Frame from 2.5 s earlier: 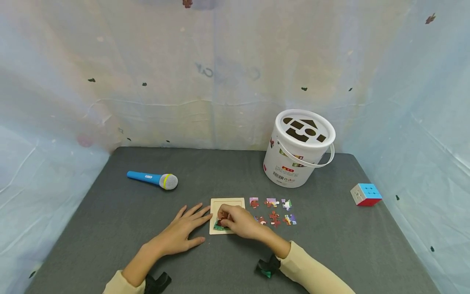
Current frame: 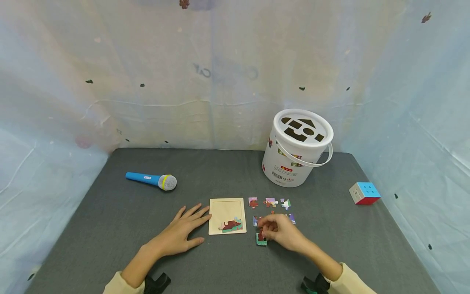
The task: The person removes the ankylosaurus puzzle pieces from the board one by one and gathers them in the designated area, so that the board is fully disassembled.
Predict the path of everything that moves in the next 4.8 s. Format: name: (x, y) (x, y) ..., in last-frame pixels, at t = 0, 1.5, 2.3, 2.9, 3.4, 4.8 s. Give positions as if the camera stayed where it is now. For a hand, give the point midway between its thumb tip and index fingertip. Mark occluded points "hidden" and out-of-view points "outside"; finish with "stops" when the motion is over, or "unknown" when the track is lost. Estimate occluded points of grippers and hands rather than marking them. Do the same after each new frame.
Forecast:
right hand: (257, 234) (254, 242) (249, 240) (218, 228) stops

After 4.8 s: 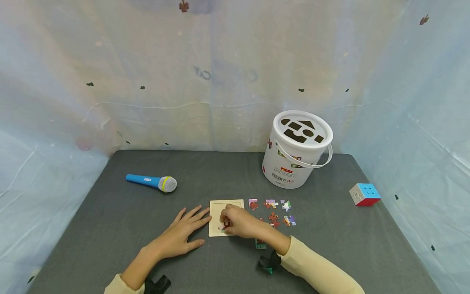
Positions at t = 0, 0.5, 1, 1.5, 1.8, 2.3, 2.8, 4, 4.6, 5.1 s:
red-brown puzzle piece with green edge: (225, 226) (225, 226) (225, 226) (226, 227) (226, 227) (226, 227) (226, 228) (234, 226) (246, 225) (268, 229)
right hand: (219, 229) (217, 228) (218, 230) (219, 229) (219, 227) (220, 225) (221, 226) (229, 225) (242, 222) (264, 227)

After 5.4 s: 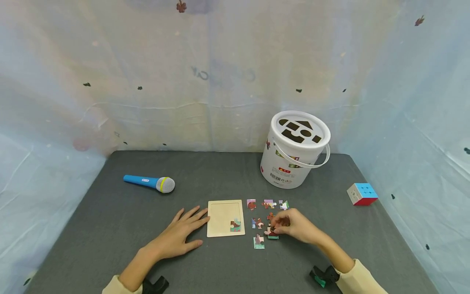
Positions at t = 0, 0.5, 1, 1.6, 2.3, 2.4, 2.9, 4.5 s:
red-brown puzzle piece with green edge: (272, 233) (276, 238) (276, 239) (275, 239) (275, 239) stops
right hand: (269, 232) (274, 238) (272, 238) (273, 242) (272, 241) (273, 241) (274, 242) (268, 229)

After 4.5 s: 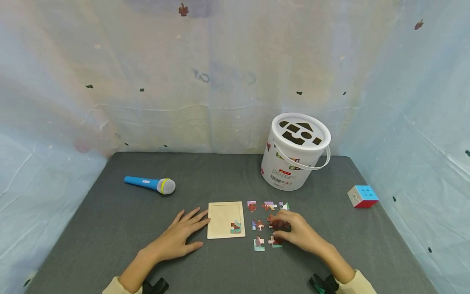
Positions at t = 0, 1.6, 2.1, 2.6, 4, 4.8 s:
right hand: (268, 231) (226, 232) (226, 233) (226, 234) (226, 232) (228, 230)

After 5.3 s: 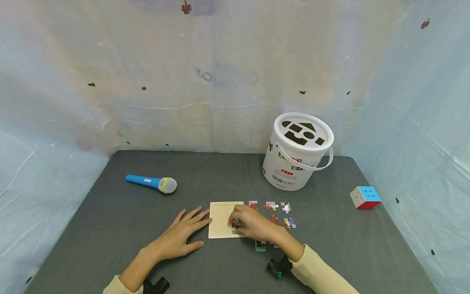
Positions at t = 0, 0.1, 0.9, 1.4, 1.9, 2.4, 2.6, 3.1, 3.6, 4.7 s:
teal and brown corner puzzle piece: (236, 228) (237, 228) (237, 228) (238, 225) (281, 227) (296, 239) stops
right hand: (228, 231) (228, 231) (231, 226) (234, 223) (275, 225) (291, 235) (292, 236) (290, 241) stops

